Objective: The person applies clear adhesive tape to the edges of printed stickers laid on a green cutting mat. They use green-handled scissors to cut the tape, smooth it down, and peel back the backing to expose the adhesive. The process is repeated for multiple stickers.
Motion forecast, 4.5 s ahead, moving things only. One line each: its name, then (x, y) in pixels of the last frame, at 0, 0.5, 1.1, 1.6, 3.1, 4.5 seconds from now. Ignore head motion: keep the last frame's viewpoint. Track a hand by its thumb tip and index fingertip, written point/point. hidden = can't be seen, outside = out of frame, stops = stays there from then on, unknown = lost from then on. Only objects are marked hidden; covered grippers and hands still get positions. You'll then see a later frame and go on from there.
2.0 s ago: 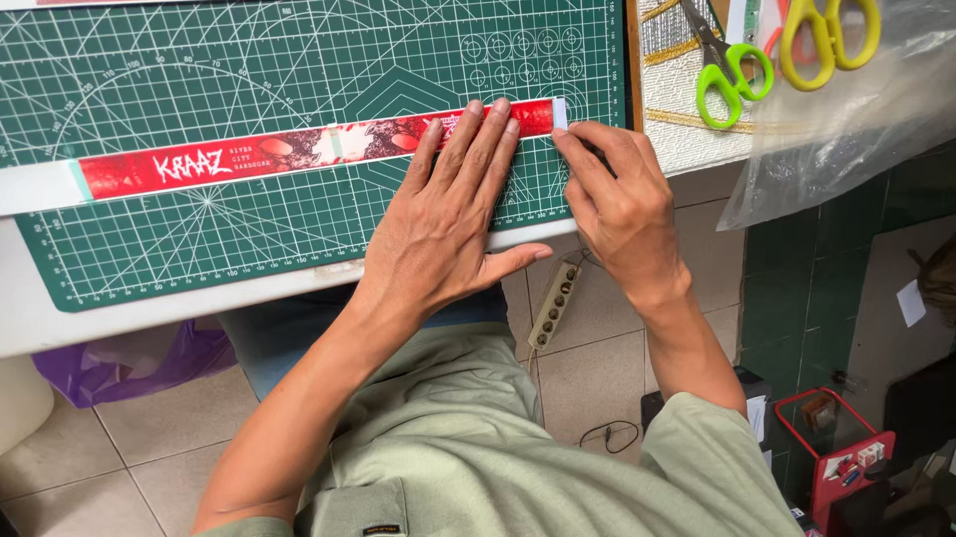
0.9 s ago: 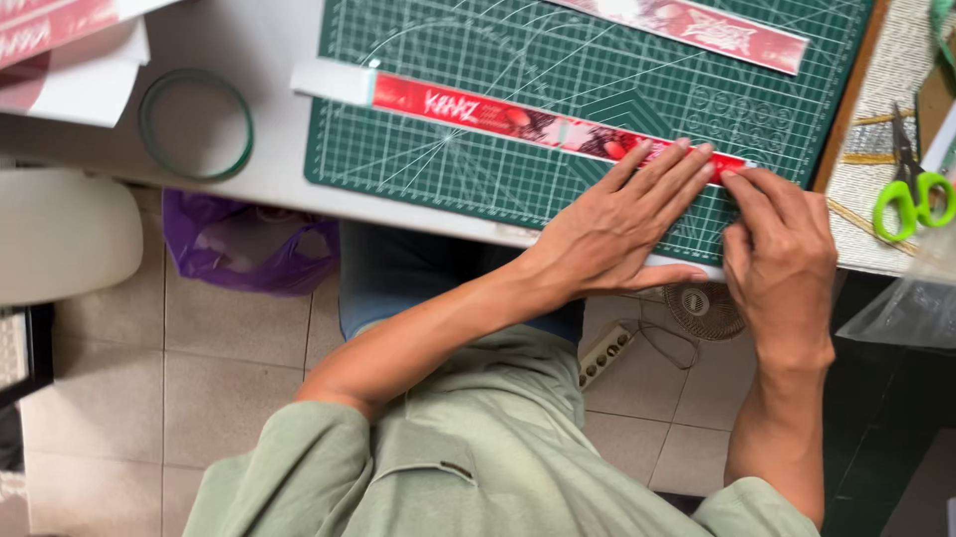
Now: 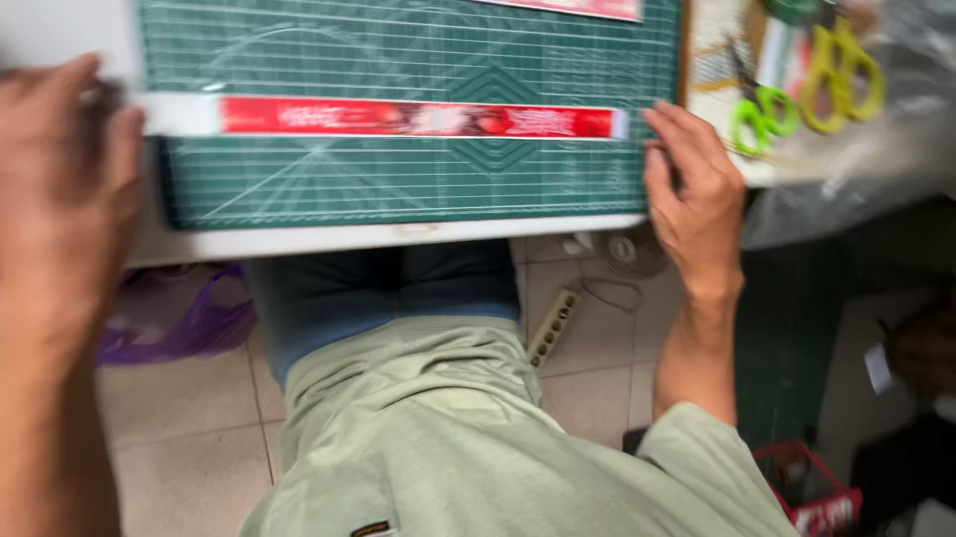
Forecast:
red printed sticker strip with white back: (385, 118) (394, 119) (381, 114) (369, 88) (337, 40) (392, 92)
left hand: (133, 139)/(86, 80) (111, 109)/(102, 98) (44, 58)/(53, 62) (2, 48)/(26, 44) unknown
right hand: (661, 150)/(657, 117) (659, 141)/(656, 105) (670, 139)/(674, 104) (630, 85)/(624, 51) (588, 115)/(580, 101) (595, 99)/(588, 102)

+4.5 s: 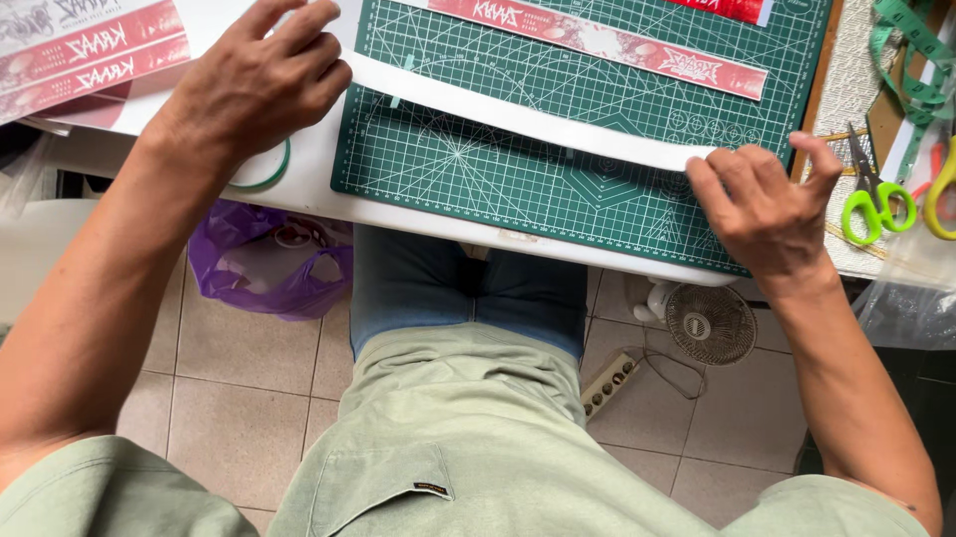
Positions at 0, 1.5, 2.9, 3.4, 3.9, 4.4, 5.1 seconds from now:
red printed sticker strip with white back: (526, 122) (497, 137) stops
left hand: (327, 58)/(314, 68) (701, 283)/(701, 193) (701, 307)/(694, 199) (703, 308)/(693, 200) (704, 310)/(700, 197) stops
right hand: (706, 162)/(698, 163) (758, 189)/(756, 169) (731, 197)/(732, 182) (732, 194)/(733, 167) (735, 203)/(730, 173) (737, 206)/(733, 174) (735, 223)/(723, 195)

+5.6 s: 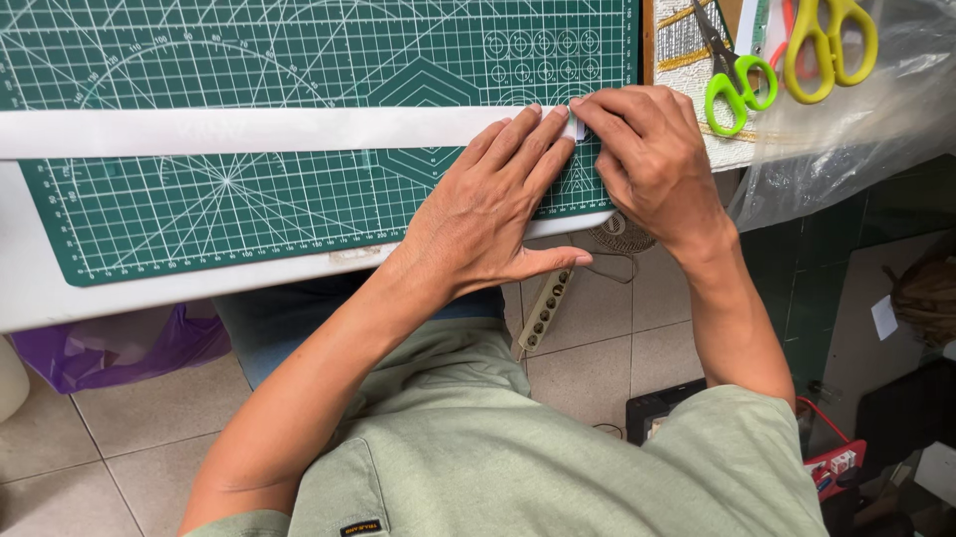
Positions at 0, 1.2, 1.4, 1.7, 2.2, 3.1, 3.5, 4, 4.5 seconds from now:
right hand: (605, 142)/(582, 103) (623, 139)/(591, 96) (605, 142)/(575, 111) (620, 160)/(595, 119) (577, 172)/(584, 150) (580, 169)/(583, 150) (578, 156)/(590, 141) (579, 137)/(589, 123) (576, 135)/(589, 121)

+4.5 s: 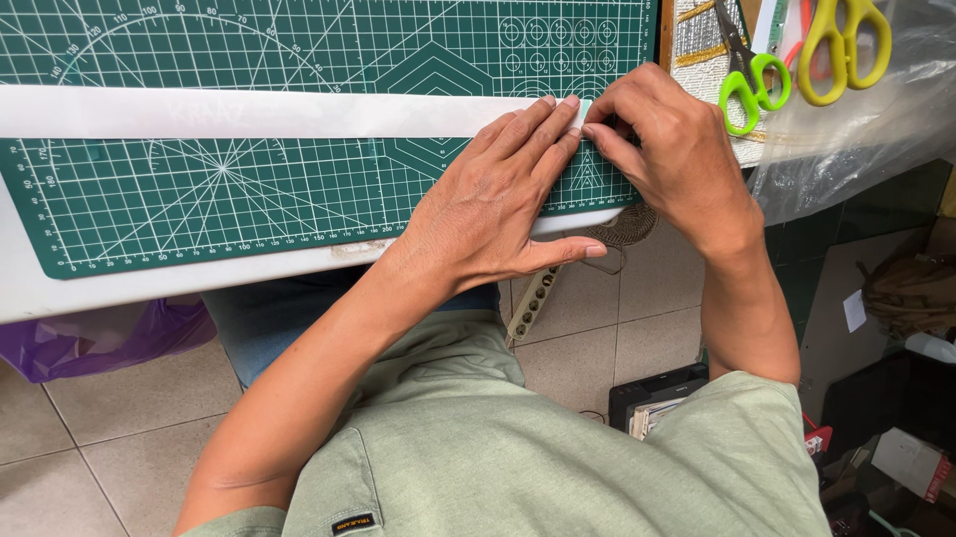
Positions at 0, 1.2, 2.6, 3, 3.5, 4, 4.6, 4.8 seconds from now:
left hand: (602, 257)/(566, 122) (601, 256)/(565, 122) (603, 248)/(565, 121) (602, 246)/(574, 113) (546, 273)/(511, 164) (424, 259)/(345, 120) (426, 253)/(345, 131) (428, 253)/(346, 132)
right hand: (586, 129)/(601, 115) (610, 180)/(588, 134) (631, 151)/(595, 100) (615, 176)/(605, 111) (606, 160)/(601, 112) (591, 140)/(583, 100) (424, 101)/(386, 65) (425, 99)/(392, 74)

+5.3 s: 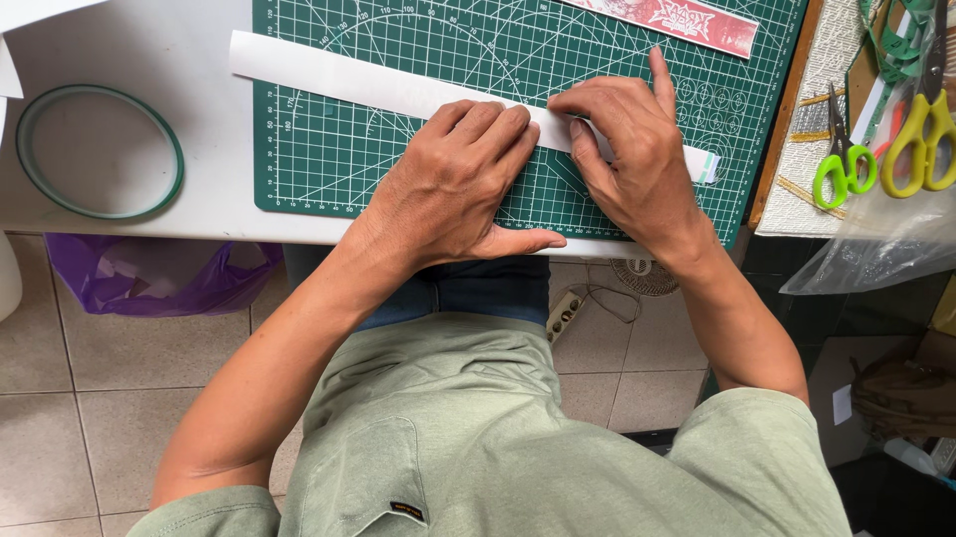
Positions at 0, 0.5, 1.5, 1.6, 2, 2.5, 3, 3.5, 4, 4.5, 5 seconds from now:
left hand: (565, 250)/(514, 136) (564, 246)/(519, 124) (557, 244)/(520, 126) (557, 244)/(519, 127) (556, 247)/(521, 129) (560, 244)/(522, 123) (561, 246)/(520, 123) (563, 249)/(519, 124) (554, 242)/(522, 123) (549, 235)/(521, 123) (557, 234)/(517, 118)
right hand: (569, 121)/(554, 109) (579, 119)/(551, 88) (598, 158)/(567, 111) (590, 165)/(559, 132) (549, 175)/(547, 160) (545, 143)/(554, 137) (546, 134)/(555, 126) (563, 168)/(553, 139) (570, 191)/(544, 150) (568, 176)/(541, 141) (571, 172)/(547, 128)

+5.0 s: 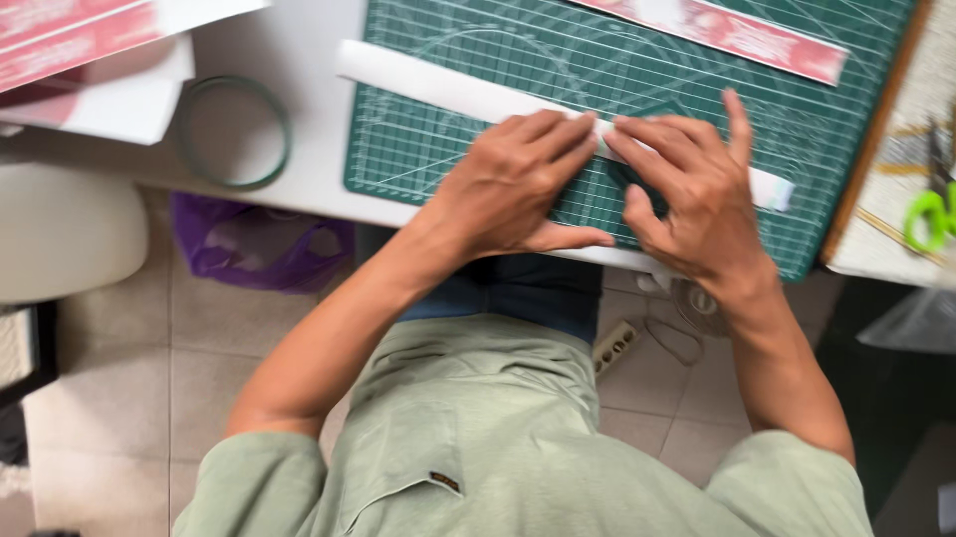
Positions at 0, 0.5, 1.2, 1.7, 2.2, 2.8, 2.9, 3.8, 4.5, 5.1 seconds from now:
left hand: (608, 242)/(581, 129) (613, 232)/(591, 122) (466, 207)/(424, 86) (472, 200)/(422, 87) (472, 192)/(422, 85) (472, 192)/(424, 84) (472, 193)/(424, 86) (474, 193)/(425, 90) (470, 202)/(421, 103) (460, 201)/(412, 82)
right hand: (630, 186)/(610, 142) (628, 181)/(616, 153) (637, 180)/(618, 158) (598, 114)/(584, 111) (474, 72)/(453, 48) (457, 72)/(434, 44) (459, 71)/(428, 34) (467, 71)/(426, 34) (461, 100)/(399, 35) (471, 108)/(407, 32)

